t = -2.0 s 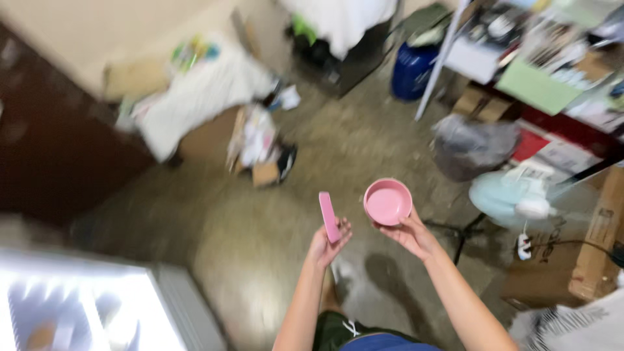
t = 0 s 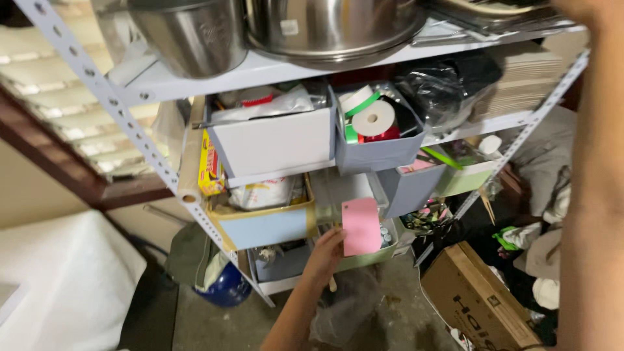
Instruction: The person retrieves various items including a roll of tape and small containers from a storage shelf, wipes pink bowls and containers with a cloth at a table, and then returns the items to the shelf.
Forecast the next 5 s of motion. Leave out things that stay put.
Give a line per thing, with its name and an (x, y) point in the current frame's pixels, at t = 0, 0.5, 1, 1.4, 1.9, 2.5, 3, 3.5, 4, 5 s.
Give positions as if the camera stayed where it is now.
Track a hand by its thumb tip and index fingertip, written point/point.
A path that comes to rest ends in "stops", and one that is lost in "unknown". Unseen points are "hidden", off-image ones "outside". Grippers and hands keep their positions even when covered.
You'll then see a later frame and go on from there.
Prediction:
pink plastic scraper: (361, 226) (381, 220) (434, 178) (425, 161) (425, 161) (425, 161) (425, 161) hidden hidden hidden
left hand: (342, 233)/(348, 233) (366, 227)/(368, 232) (387, 184)/(384, 180) (381, 170)/(375, 158) (335, 166)/(329, 145) (419, 211)/(413, 188) outside outside unknown

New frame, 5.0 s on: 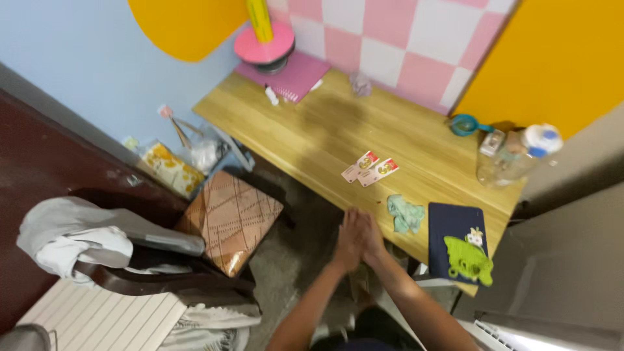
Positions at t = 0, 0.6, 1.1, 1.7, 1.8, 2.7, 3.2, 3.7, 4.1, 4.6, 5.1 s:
mint green cloth: (405, 214) (405, 214) (407, 214) (404, 165) (408, 155) (419, 158) (387, 157) (374, 188) (400, 205) (397, 200) (397, 200)
small white bottle with black nozzle: (271, 95) (271, 95) (271, 95) (383, 147) (382, 150) (397, 140) (405, 126) (399, 132) (386, 166) (344, 256) (354, 246)
left hand: (369, 241)/(359, 219) (284, 127)/(282, 120) (287, 92)/(283, 89) (377, 136)/(380, 137) (384, 135)/(384, 142) (397, 128)/(405, 131) (395, 114)/(408, 123) (397, 118)/(400, 110) (381, 153)/(387, 156) (342, 243)/(343, 251) (315, 244)/(316, 241)
right hand: (369, 217)/(353, 214) (390, 162)/(393, 161) (381, 182)/(400, 175) (405, 142)/(410, 139) (403, 133)/(411, 132) (412, 116)/(428, 120) (382, 122)/(402, 121) (377, 168)/(378, 164) (395, 199)/(414, 189) (351, 253)/(349, 247) (355, 246)/(357, 244)

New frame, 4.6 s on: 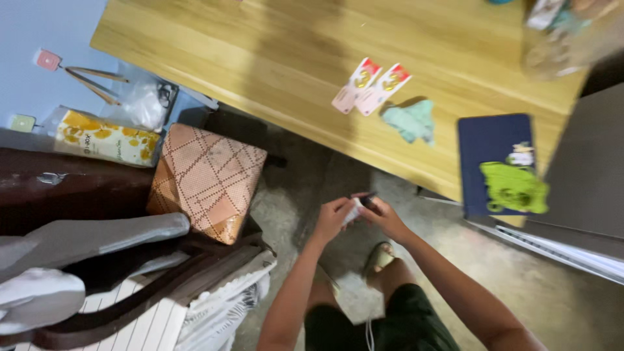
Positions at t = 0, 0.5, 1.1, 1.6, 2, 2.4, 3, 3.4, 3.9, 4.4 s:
mint green cloth: (410, 120) (410, 120) (410, 120) (410, 120) (410, 120) (410, 120) (410, 120) (410, 120) (511, 89) (489, 72)
small white bottle with black nozzle: (355, 208) (358, 174) (403, 142) hidden hidden hidden hidden hidden hidden hidden
number 3 candle packs: (371, 87) (371, 87) (371, 87) (371, 87) (371, 87) (371, 87) (371, 87) (371, 87) (383, 76) (316, 65)
left hand: (351, 201)/(353, 209) (314, 184)/(314, 179) (340, 187)/(341, 184) (317, 201)/(318, 197) (325, 200)/(325, 197) (357, 201)/(355, 188) (445, 225)/(440, 191) (362, 141)/(353, 117) (381, 88)/(359, 56) (325, 62)/(312, 50)
right hand: (365, 210)/(360, 200) (361, 176)/(362, 173) (405, 150)/(407, 145) (410, 128)/(410, 129) (404, 145)/(389, 142) (381, 202)/(372, 194) (463, 218)/(439, 191) (408, 131)/(420, 117) (501, 86)/(527, 72) (469, 65)/(483, 46)

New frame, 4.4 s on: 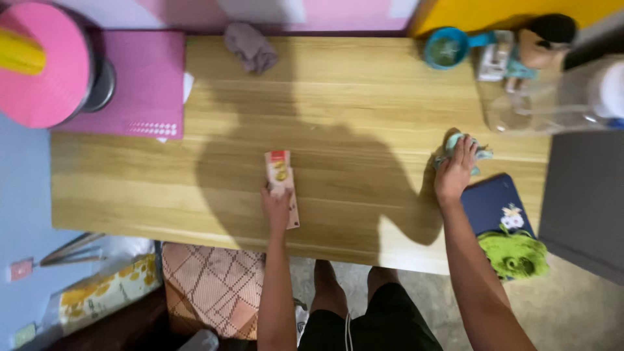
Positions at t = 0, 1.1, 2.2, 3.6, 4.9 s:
mint green cloth: (462, 151) (374, 179) (321, 123) (208, 132) (339, 273)
number 3 candle packs: (281, 183) (205, 267) (179, 228) (148, 257) (252, 313)
left hand: (289, 186)/(271, 176) (206, 268)/(196, 267) (180, 229)/(175, 226) (147, 255)/(141, 254) (255, 311)/(243, 307)
right hand: (439, 154)/(448, 134) (342, 174)/(341, 156) (311, 132)/(317, 113) (205, 141)/(192, 127) (354, 273)/(346, 284)

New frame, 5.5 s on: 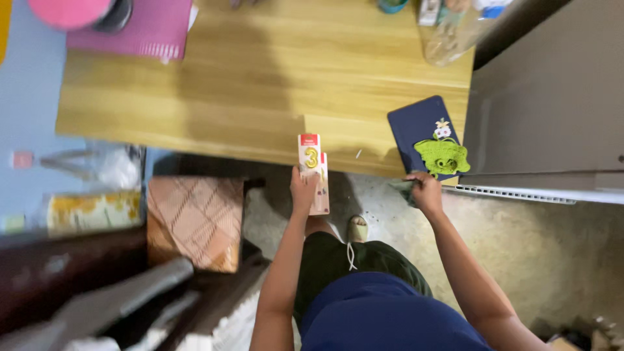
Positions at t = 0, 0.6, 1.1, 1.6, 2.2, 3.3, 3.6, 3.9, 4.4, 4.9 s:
mint green cloth: (409, 191) (388, 158) (372, 133) (367, 150) hidden hidden hidden hidden hidden hidden
number 3 candle packs: (313, 172) (331, 118) (348, 105) (348, 105) hidden hidden hidden hidden hidden hidden
left hand: (316, 175)/(308, 166) (333, 118)/(330, 107) (342, 114)/(332, 95) (257, 194)/(253, 187) outside outside outside outside outside outside
right hand: (417, 182)/(406, 175) (365, 164)/(363, 158) (369, 158)/(383, 141) (298, 178)/(291, 170) (241, 326)/(241, 326) outside outside outside outside outside

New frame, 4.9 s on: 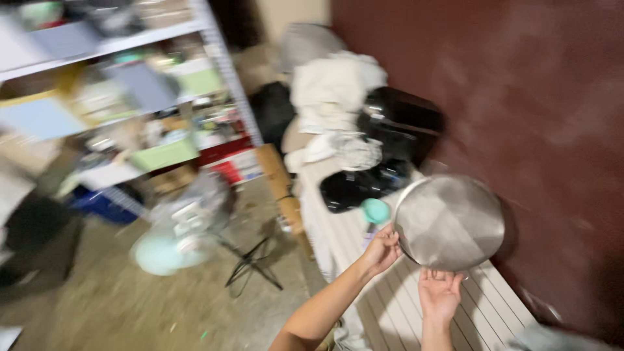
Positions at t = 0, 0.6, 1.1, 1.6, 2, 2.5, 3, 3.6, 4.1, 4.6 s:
round metal mesh sieve: (449, 222) (158, 137) (134, 21) outside outside outside hidden hidden hidden hidden
left hand: (394, 231)/(400, 220) (108, 181)/(108, 170) (87, 124)/(94, 117) (83, 89)/(86, 87) (98, 93)/(101, 92) (99, 97)/(103, 96) (76, 114)/(82, 114) (34, 157)/(40, 155) (48, 129)/(53, 128) (8, 223)/(21, 210)
right hand: (452, 269)/(448, 259) (205, 166)/(198, 162) (169, 59)/(168, 63) outside outside outside outside outside outside (42, 189)/outside

